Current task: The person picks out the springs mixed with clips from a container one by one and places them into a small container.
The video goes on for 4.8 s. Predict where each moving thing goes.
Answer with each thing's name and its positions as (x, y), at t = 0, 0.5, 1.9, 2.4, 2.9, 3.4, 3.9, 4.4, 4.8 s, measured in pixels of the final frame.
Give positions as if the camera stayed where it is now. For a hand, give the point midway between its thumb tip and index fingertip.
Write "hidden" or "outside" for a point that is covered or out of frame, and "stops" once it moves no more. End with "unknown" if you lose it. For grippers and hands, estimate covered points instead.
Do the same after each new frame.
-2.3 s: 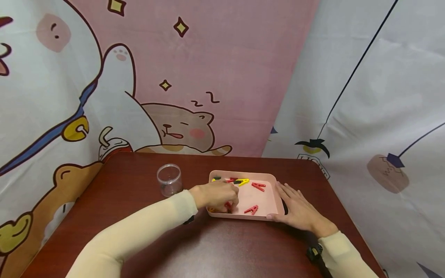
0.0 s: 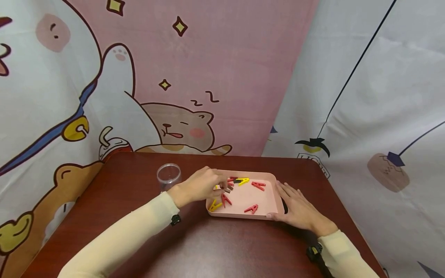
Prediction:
thin metal spring: (224, 190) (212, 182) (185, 170) (176, 169) (170, 169) (168, 167) (169, 168) hidden hidden
left hand: (230, 191) (223, 183) (191, 173) (182, 172) (176, 171) (174, 168) (175, 169) (177, 166) (178, 166)

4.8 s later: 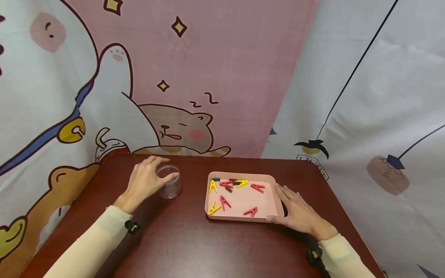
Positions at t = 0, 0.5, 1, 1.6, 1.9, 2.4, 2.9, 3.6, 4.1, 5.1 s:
left hand: (176, 169) (181, 168) (188, 169) (202, 171) (208, 172) (217, 174) (222, 178) stops

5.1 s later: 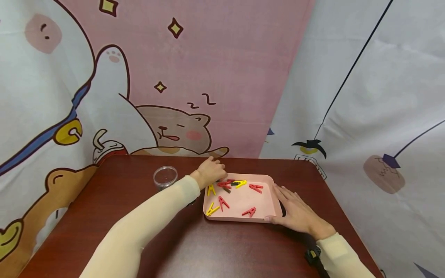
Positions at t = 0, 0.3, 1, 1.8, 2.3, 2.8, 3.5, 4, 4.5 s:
dark green spring: hidden hidden hidden (218, 180) (216, 177) (208, 176) (192, 173) (177, 172) (169, 173)
left hand: (223, 181) (224, 180) (223, 182) (224, 182) (222, 179) (214, 177) (197, 175) (182, 173) (174, 175)

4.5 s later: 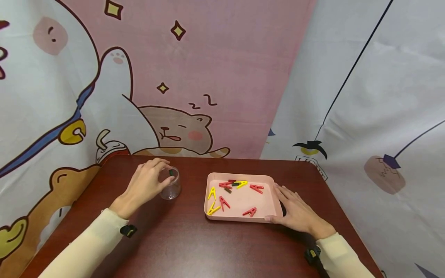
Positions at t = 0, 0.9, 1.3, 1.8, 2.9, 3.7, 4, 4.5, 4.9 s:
left hand: (176, 174) (171, 176) (173, 177) (177, 173) (186, 174) (213, 181) (222, 182) (229, 183) (231, 191)

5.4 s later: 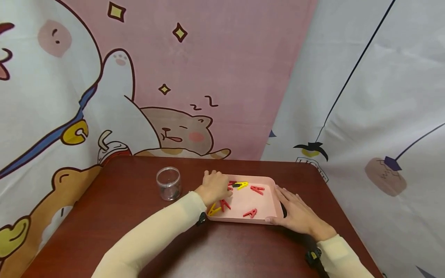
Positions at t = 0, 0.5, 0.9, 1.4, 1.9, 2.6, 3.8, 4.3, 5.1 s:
brown spring: (230, 191) (231, 190) (231, 189) (229, 188) (225, 186) (221, 184) (208, 182) (199, 179) (184, 173)
left hand: (235, 192) (235, 190) (235, 191) (232, 193) (230, 190) (226, 188) (213, 185) (203, 183) (187, 176)

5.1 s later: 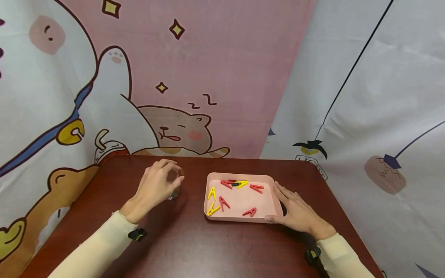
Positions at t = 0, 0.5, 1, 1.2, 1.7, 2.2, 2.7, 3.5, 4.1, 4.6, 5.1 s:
brown spring: (182, 172) (171, 172) (166, 173) (165, 173) (165, 174) (164, 174) hidden hidden hidden hidden hidden
left hand: (185, 176) (175, 174) (170, 176) (170, 177) (169, 177) (168, 176) (173, 172) (187, 173) (207, 176) (226, 179) (240, 181)

